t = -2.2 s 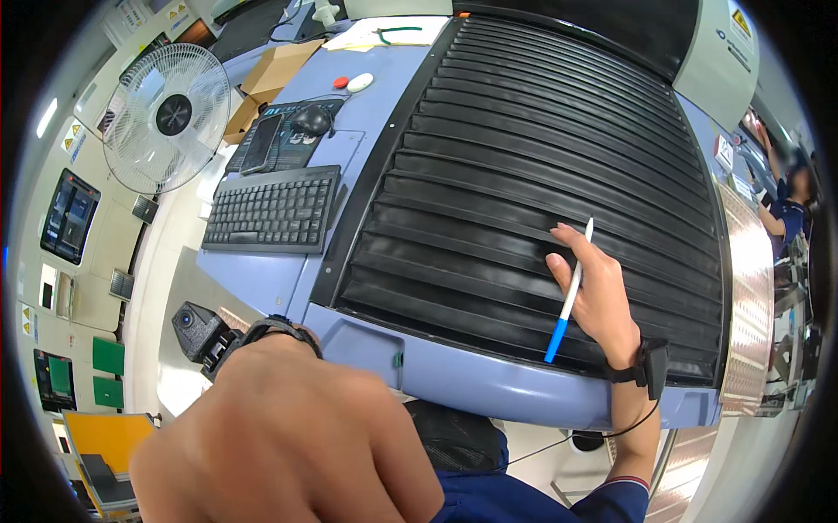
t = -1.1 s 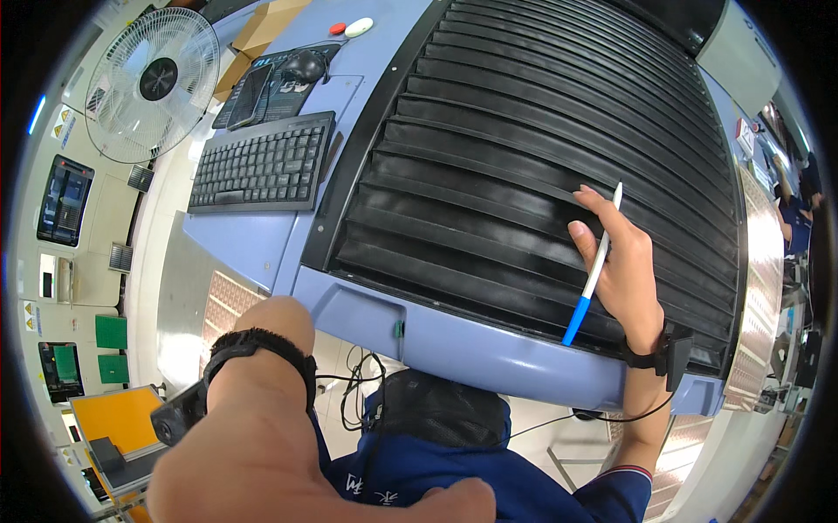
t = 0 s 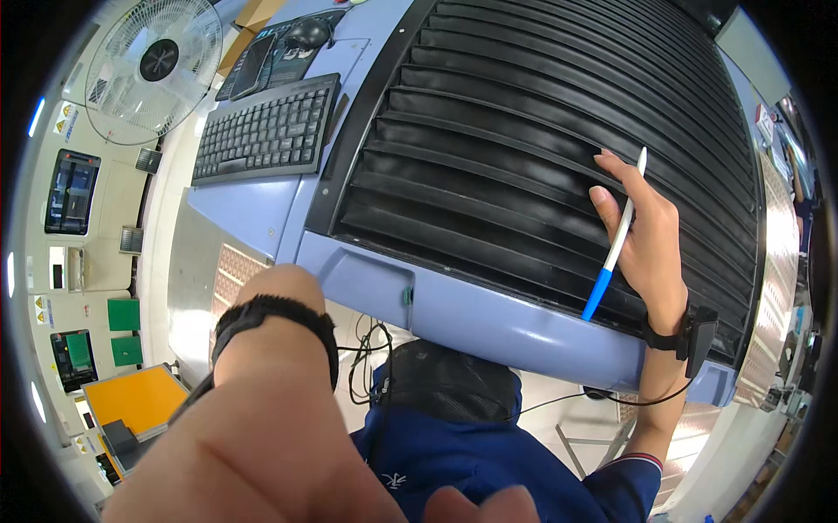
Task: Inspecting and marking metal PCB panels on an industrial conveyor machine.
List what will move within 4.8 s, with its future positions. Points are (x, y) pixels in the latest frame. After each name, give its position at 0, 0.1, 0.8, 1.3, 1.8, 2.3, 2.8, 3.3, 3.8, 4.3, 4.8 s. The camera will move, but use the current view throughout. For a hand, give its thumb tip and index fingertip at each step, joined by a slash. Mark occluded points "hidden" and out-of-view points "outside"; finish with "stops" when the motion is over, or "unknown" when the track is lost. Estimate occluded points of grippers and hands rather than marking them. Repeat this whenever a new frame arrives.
white pen with blue cap: (619, 238) (618, 239) (617, 236) (625, 232) (624, 227) (645, 207) (659, 200) (665, 167) (710, 367) (667, 348) (658, 354)
copper PCB panel: hidden hidden hidden hidden hidden hidden (568, 48) (553, 36) (303, 181) (419, 186) (413, 180)
left hand: outside outside outside outside outside (410, 221)/(439, 220) (431, 98)/(426, 67) (393, 26)/(397, 12) (318, 268)/(290, 210) (266, 275)/(244, 225) (252, 269)/(233, 222)
right hand: (594, 194)/(604, 159) (594, 194)/(604, 159) (595, 189)/(604, 157) (600, 186)/(611, 154) (602, 180)/(611, 148) (630, 163)/(638, 142) (650, 154)/(659, 136) (660, 147)/(664, 118) (722, 357)/(695, 292) (629, 304)/(624, 303) (619, 310)/(619, 312)

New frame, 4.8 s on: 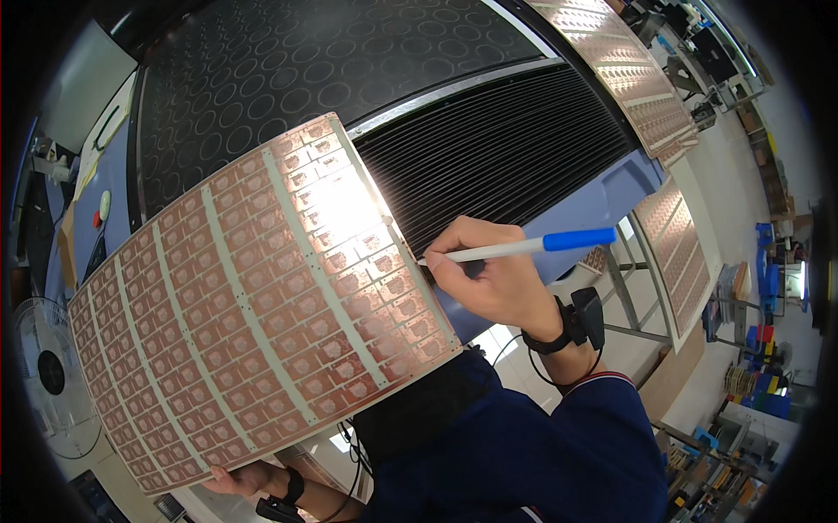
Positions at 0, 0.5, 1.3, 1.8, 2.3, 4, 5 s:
white pen with blue cap: (519, 247) (517, 249) (527, 242) (568, 221) (572, 224) (707, 330) (506, 380)
copper PCB panel: (242, 307) (243, 306) (251, 301) (215, 477) (290, 482) hidden (260, 496)
copper PCB panel: (674, 255) (674, 255) (674, 255) (674, 255) hidden (689, 259) (412, 79)
left hand: (215, 468)/(180, 449) (214, 468)/(183, 449) (215, 462)/(181, 441) outside (337, 504)/(338, 503) (144, 281)/(171, 271) (123, 278)/(145, 238)
right hand: (434, 259)/(438, 259) (437, 264)/(440, 264) (454, 260)/(459, 264) (507, 222)/(511, 228) (514, 220)/(517, 225) (703, 297)/(700, 293) (436, 320)/(419, 264)

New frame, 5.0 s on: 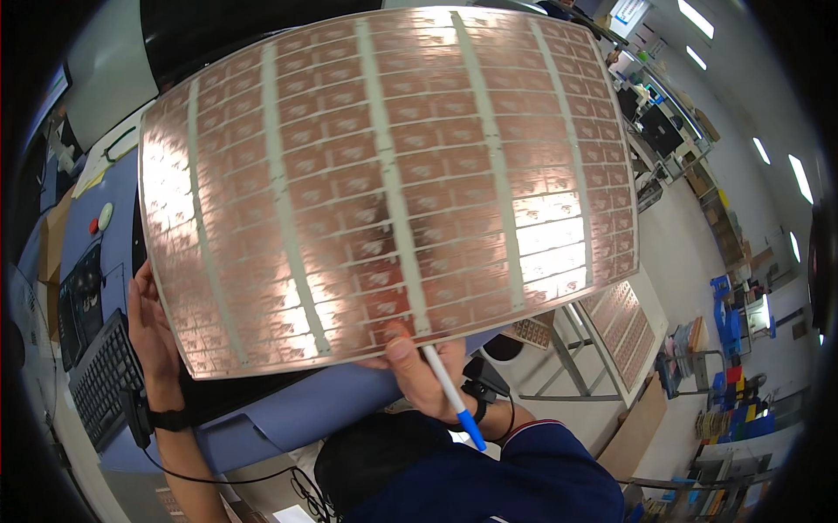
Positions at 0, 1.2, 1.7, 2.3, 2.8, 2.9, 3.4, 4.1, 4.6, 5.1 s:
white pen with blue cap: (449, 390) (325, 241) (317, 264) (297, 296) (317, 315) (319, 320) (326, 327) stops
copper PCB panel: (393, 183) (249, 179) (253, 187) (191, 95) (191, 95) (191, 95) hidden hidden hidden hidden
left hand: (131, 281)/(157, 256) (185, 286)/(172, 270) (136, 336)/(123, 322) (130, 353)/(124, 338) (250, 297)/(256, 285) (254, 301)/(259, 293) (265, 310)/(266, 304) (267, 305)/(271, 306) (268, 299)/(266, 298) (263, 304)/(260, 285)
right hand: (398, 342)/(387, 306) (301, 227)/(319, 209) (295, 247)/(312, 215) (267, 282)/(255, 249) (287, 303)/(259, 282) (289, 308)/(261, 287) (291, 310)/(272, 300) (292, 309)/(273, 299) (293, 312)/(278, 304) (293, 306)/(274, 292)

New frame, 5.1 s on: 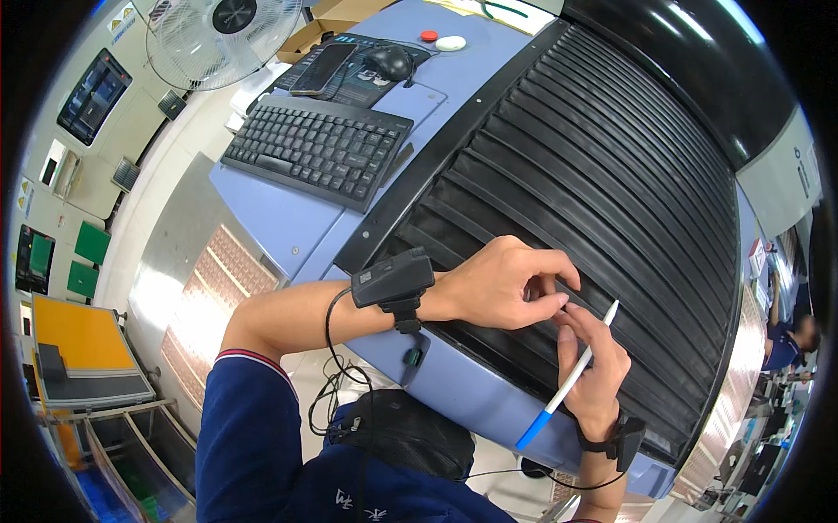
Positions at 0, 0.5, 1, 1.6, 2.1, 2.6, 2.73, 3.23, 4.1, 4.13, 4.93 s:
white pen with blue cap: (572, 378) (569, 377) (563, 377) (560, 375) (561, 376) (560, 375) (559, 374) (559, 371) (586, 362) (606, 354) (655, 293)
copper PCB panel: (654, 104) (654, 104) (654, 104) (654, 104) (654, 104) (654, 104) (654, 104) (654, 104) (654, 104) (654, 104) (633, 178)
left hand: (556, 302)/(568, 287) (554, 302)/(560, 287) (551, 298)/(555, 286) (551, 297)/(552, 285) (550, 298)/(553, 286) (550, 299)/(553, 287) (548, 298)/(551, 288) (546, 297)/(550, 287) (542, 253)/(538, 245) (533, 214)/(527, 205) (525, 122)/(510, 100)
right hand: (565, 328)/(572, 307) (560, 330)/(569, 300) (554, 332)/(567, 295) (553, 332)/(565, 293) (553, 332)/(565, 297) (551, 331)/(564, 296) (551, 331)/(563, 296) (550, 331)/(561, 297) (590, 316)/(600, 288) (608, 307)/(619, 281) (660, 273)/(669, 252)

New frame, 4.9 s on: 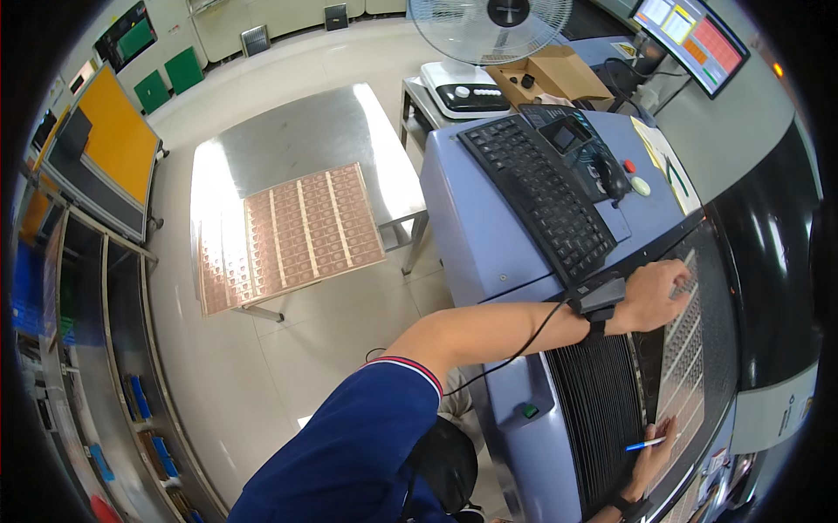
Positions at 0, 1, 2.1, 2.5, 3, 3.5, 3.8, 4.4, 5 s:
white pen with blue cap: (652, 442) (645, 440) (615, 389) (616, 411) (600, 420) stops
copper PCB panel: (682, 360) (682, 363) (672, 417) (694, 417) (694, 417) hidden hidden hidden hidden
left hand: (679, 302)/(679, 281) (636, 358)/(645, 323) (568, 175)/(550, 155) (637, 351)/(641, 342) (618, 370)/(618, 365) (607, 375)/(614, 370) stops
right hand: (665, 430)/(675, 420) (654, 422)/(662, 414) (620, 387)/(621, 393) (627, 404)/(630, 406) (607, 416)/(614, 416) stops

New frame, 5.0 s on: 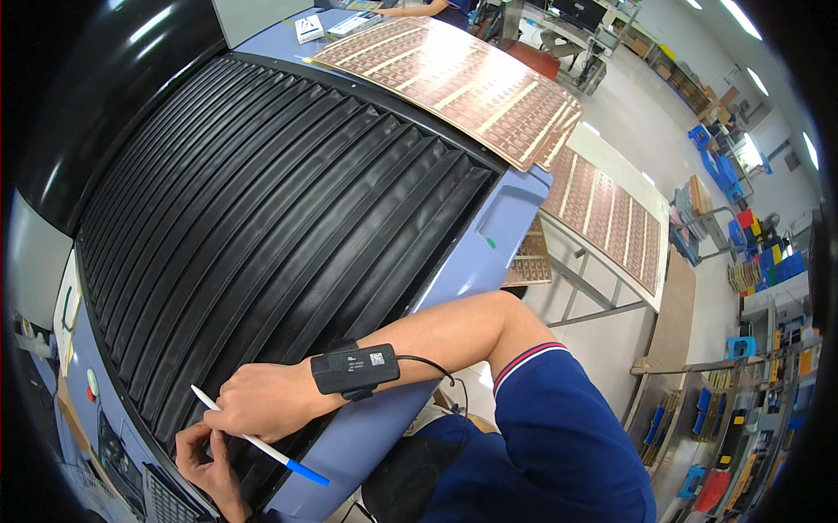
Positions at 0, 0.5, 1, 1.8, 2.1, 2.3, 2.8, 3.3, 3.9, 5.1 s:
white pen with blue cap: (257, 442) (257, 442) (261, 442) (259, 441) (260, 438) (259, 435) (257, 437) (249, 438) (241, 432) (216, 316)
left hand: (213, 428)/(207, 427) (216, 430)/(209, 428) (212, 428)/(207, 429) (217, 428)/(208, 425) (218, 425)/(212, 425) (216, 423)/(211, 422) (210, 422)/(207, 421) (195, 421)/(195, 415) (201, 422)/(193, 413) (139, 415)/(129, 409)
right hand: (249, 426)/(235, 415) (251, 426)/(237, 416) (251, 429)/(238, 419) (245, 427)/(235, 417) (240, 429)/(238, 415) (238, 429)/(237, 413) (236, 427)/(233, 413) (239, 431)/(228, 417) (234, 430)/(223, 418) (217, 329)/(211, 295)

